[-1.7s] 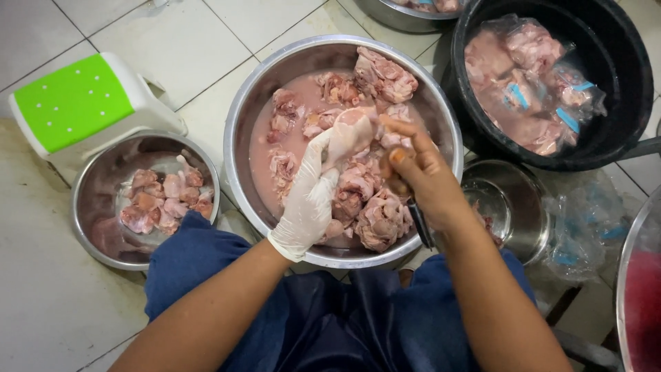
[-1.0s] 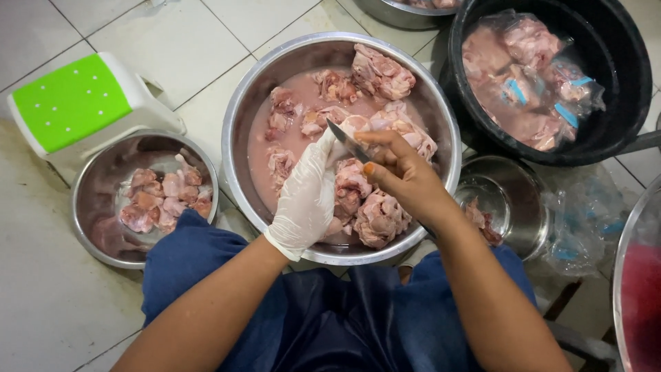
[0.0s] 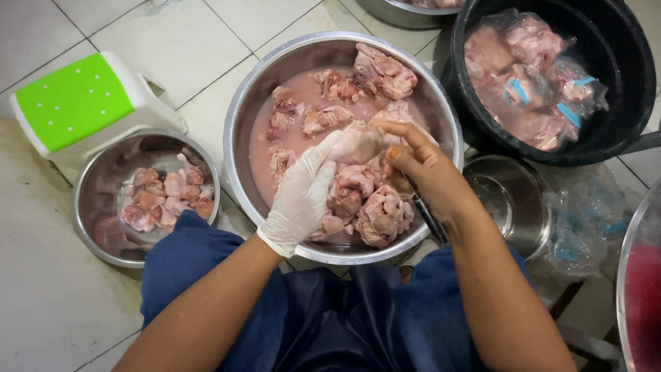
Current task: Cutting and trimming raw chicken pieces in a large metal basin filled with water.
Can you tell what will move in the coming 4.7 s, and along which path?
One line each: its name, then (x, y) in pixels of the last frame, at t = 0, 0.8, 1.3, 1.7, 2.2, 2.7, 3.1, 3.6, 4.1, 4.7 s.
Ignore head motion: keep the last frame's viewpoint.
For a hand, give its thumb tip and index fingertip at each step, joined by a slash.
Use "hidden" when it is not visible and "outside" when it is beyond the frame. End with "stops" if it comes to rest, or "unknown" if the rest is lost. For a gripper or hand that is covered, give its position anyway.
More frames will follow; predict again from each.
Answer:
black-handled knife: (410, 189) (387, 187) (405, 189) (409, 188) (396, 175) (386, 207) (354, 236) (362, 238) (381, 239) (382, 233)
raw chicken drumstick: (354, 145) (349, 145) (350, 142) (352, 142) (338, 138) (219, 122) (145, 190) (155, 202) stops
left hand: (339, 154)/(339, 125) (344, 157)/(343, 132) (328, 155)/(333, 117) (326, 155)/(330, 120) (322, 165)/(333, 135) (213, 150)/(213, 161) (135, 185)/(149, 185) (278, 178)/(280, 173) (316, 223)/(308, 194) (317, 205)/(304, 206)
right hand: (388, 154)/(379, 124) (373, 173)/(364, 135) (387, 156)/(376, 126) (391, 150)/(380, 127) (391, 151)/(377, 130) (366, 196)/(358, 197) (359, 234)/(360, 235) (366, 244)/(375, 238) (396, 252)/(392, 247) (394, 240)/(392, 240)

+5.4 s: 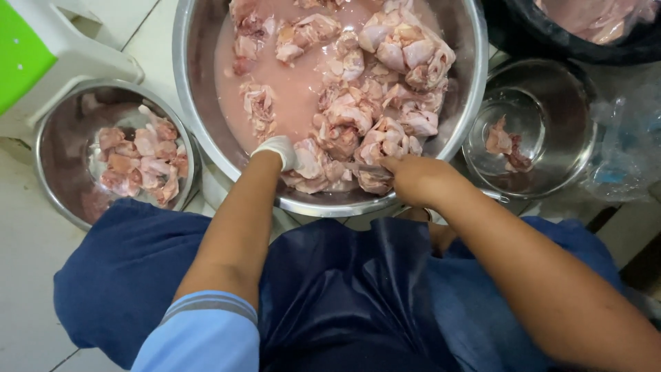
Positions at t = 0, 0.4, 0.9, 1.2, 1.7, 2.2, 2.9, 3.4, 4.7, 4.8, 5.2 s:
black-handled knife: (377, 170) (377, 164) (487, 70) (491, 69) (475, 61) (363, 21) (371, 24) (400, 21) (334, 73) (328, 76) (319, 91)
pale raw chicken drumstick: hidden hidden hidden hidden (395, 77) (344, 82) (266, 44) (290, 4) (260, 41) (260, 38) (242, 77)
left hand: (298, 153)/(284, 149) (291, 152)/(278, 146) (363, 121)/(363, 106) (399, 108)/(396, 88) (404, 91)/(398, 90) (362, 108)/(354, 94) (239, 29)/(255, 28) (254, 34)/(267, 32) (270, 43)/outside (298, 68)/outside (205, 15)/outside
right hand: (398, 174)/(383, 163) (398, 175)/(389, 163) (498, 104)/(504, 88) (504, 96)/(498, 87) (488, 87)/(484, 68) (356, 57)/(363, 52) (315, 41)/(319, 37) (334, 27)/(342, 12) (284, 102)/(290, 77) (284, 103)/(291, 69) (300, 64)/(287, 52)

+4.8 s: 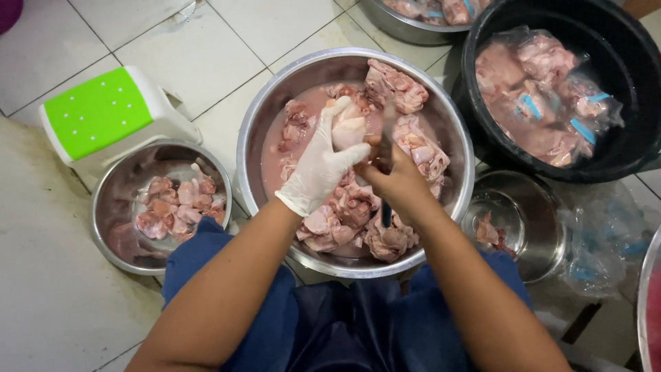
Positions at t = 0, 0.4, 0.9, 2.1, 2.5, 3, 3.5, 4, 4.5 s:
black-handled knife: (386, 153) (385, 159) (375, 186) (399, 183) (407, 166) (389, 175) (393, 165) (412, 188) (405, 193)
pale raw chicken drumstick: (348, 126) (335, 145) (345, 129) (348, 142) (326, 129) (207, 163) hidden hidden hidden
left hand: (370, 145)/(346, 98) (328, 110)/(349, 104) (348, 159)/(353, 96) (353, 145)/(358, 119) (336, 142)/(336, 106) (216, 166)/(211, 168) (267, 190)/(266, 174) (305, 217)/(297, 217) (315, 215)/(303, 213)
right hand: (355, 165)/(361, 146) (381, 142)/(364, 136) (373, 147)/(366, 119) (380, 153)/(369, 122) (396, 142)/(382, 123) (401, 192)/(393, 170) (402, 197)/(399, 170) (410, 205)/(412, 188) (407, 211)/(408, 192)

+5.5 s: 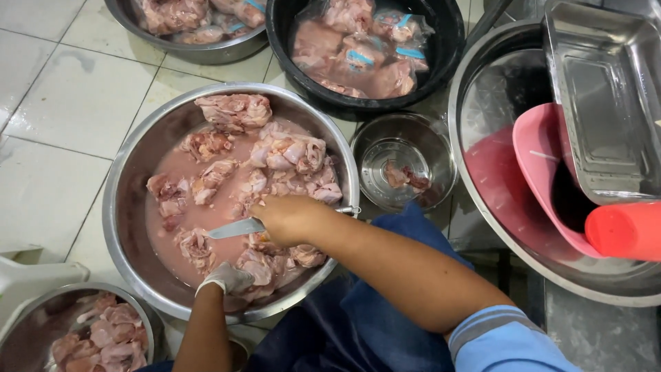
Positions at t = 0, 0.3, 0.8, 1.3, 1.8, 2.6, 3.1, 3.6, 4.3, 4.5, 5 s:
black-handled knife: (246, 226) (246, 228) (244, 230) (241, 231) (243, 231) (239, 235) (247, 228) (249, 234) (249, 230) (246, 232) (228, 223)
raw chicken piece with skin: (255, 268) (256, 267) (256, 270) (258, 270) (260, 270) (259, 270) (258, 267) (257, 276) (257, 269) (254, 271) (176, 270)
left hand: (235, 263)/(231, 270) (243, 267)/(238, 270) (247, 277)/(234, 277) (247, 277)/(237, 278) (250, 281)/(239, 281) (251, 276)/(246, 274) (257, 281)/(247, 281) (261, 277)/(251, 284) (268, 291)/(257, 286) (266, 288)/(258, 290) (181, 260)/(183, 253)
right hand: (260, 241)/(255, 217) (261, 240)/(255, 216) (270, 236)/(258, 228) (263, 235)/(249, 226) (268, 236)/(250, 223) (260, 241)/(252, 227) (259, 245)/(257, 226) (263, 246)/(264, 230) (264, 243)/(268, 228) (261, 243)/(266, 229) (223, 237)/(219, 228)

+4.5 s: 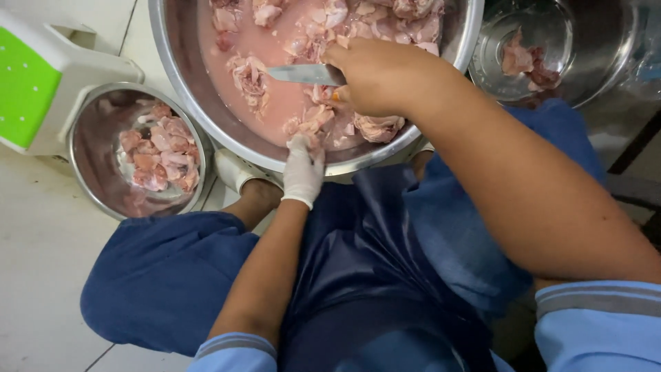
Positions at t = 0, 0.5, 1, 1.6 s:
black-handled knife: (317, 74) (301, 53) (341, 78) (267, 97)
raw chicken piece with skin: (311, 126) (245, 95) (240, 21) (215, 4)
left hand: (317, 148)/(308, 148) (236, 88)/(238, 79) (205, 14)/outside (186, 15)/(196, 2)
right hand: (333, 96)/(343, 78) (292, 71)/(287, 57) (298, 21)/outside (213, 88)/(186, 28)

